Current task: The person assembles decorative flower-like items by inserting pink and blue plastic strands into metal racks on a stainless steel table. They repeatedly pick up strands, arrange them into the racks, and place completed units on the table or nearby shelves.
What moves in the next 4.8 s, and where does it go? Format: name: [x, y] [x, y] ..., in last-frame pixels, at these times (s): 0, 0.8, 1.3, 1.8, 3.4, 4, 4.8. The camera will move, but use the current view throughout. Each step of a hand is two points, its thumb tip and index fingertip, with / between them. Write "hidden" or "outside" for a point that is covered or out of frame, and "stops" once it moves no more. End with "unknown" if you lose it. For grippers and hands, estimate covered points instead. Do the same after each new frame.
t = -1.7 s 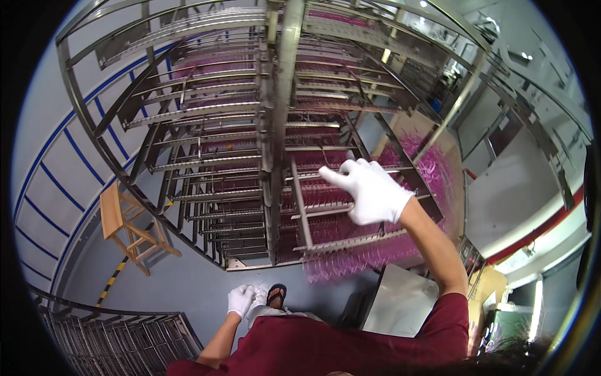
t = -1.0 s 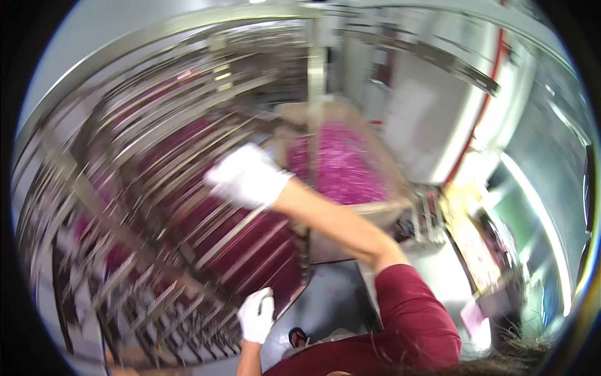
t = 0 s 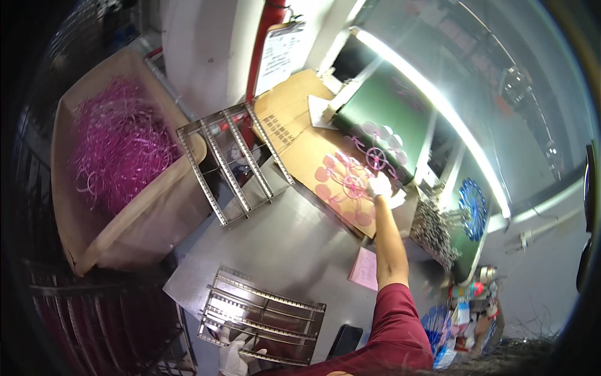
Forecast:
pink plastic flower-shaped lens sprues: [349, 186] [337, 193] outside hidden hidden hidden hidden
left hand: [241, 340]/[229, 325] [241, 348]/[244, 345] [283, 366]/[290, 329] outside outside outside unknown
right hand: [361, 173]/[363, 176] [339, 204]/[343, 205] [292, 364]/[292, 349] outside outside outside outside

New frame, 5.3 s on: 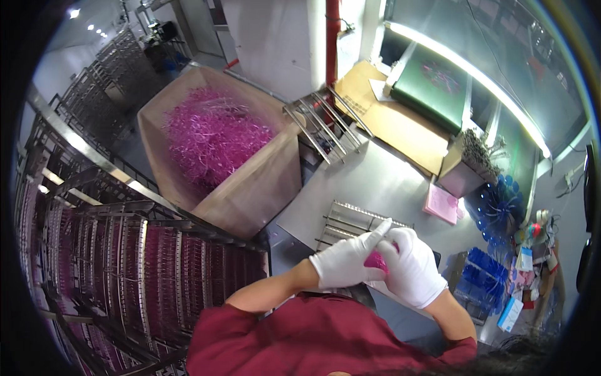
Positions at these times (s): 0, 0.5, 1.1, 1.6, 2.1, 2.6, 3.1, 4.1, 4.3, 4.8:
stack of pink lenses: [377, 260] [363, 228] [356, 215] [368, 215] [345, 200] [348, 205] [350, 205] [360, 207] [361, 210] [373, 211]
left hand: [381, 277]/[387, 221] [369, 250]/[374, 216] [365, 242]/[364, 209] [344, 235]/[346, 221] [318, 235]/[320, 229] [326, 239]/[324, 233] [351, 237]/[335, 213] [345, 214]/[353, 197] [349, 215]/[358, 198] [368, 215]/[375, 195]
right hand: [380, 265]/[381, 246] [356, 268]/[371, 226] [350, 260]/[354, 217] [366, 238]/[366, 217] [333, 211]/[337, 199] [338, 223]/[342, 206] [360, 234]/[369, 205] [355, 225]/[358, 209] [353, 230]/[356, 212] [372, 230]/[379, 208]

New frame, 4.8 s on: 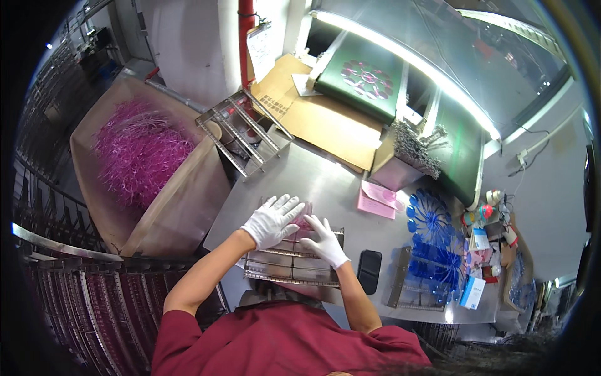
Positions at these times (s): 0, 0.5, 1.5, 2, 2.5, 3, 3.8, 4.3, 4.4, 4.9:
stack of pink lenses: [300, 220] [280, 210] [275, 219] [275, 224] [275, 224] [275, 224] hidden hidden hidden hidden
blue plastic flower-shaped lens sprues: [429, 216] [429, 216] [429, 216] [429, 216] [430, 219] [431, 215] outside outside outside hidden
left hand: [293, 227]/[298, 204] [308, 232]/[314, 211] [264, 274]/[265, 265] [372, 297]/[369, 282] [378, 303]/[371, 288] [371, 320]/[365, 305] outside outside outside unknown
right hand: [302, 240]/[307, 215] [351, 222]/[345, 217] [303, 238]/[312, 249] [440, 280]/[440, 281] [439, 234]/[441, 228] [441, 229]/[442, 229] outside outside outside unknown

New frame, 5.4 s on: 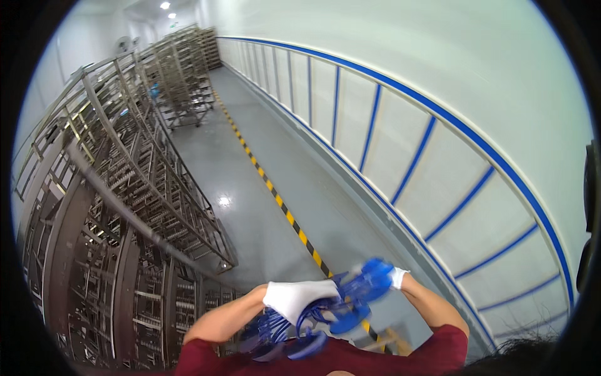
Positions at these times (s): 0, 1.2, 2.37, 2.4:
blue plastic flower-shaped lens sprues: [310, 315] [216, 98] [173, 90] [170, 89]
left hand: [308, 330]/[331, 307] [217, 106]/[221, 102] [173, 92]/[175, 88] [169, 92]/[170, 89]
right hand: [355, 286]/[354, 280] [254, 92]/[254, 88] [190, 80]/[190, 80] [190, 79]/[190, 79]

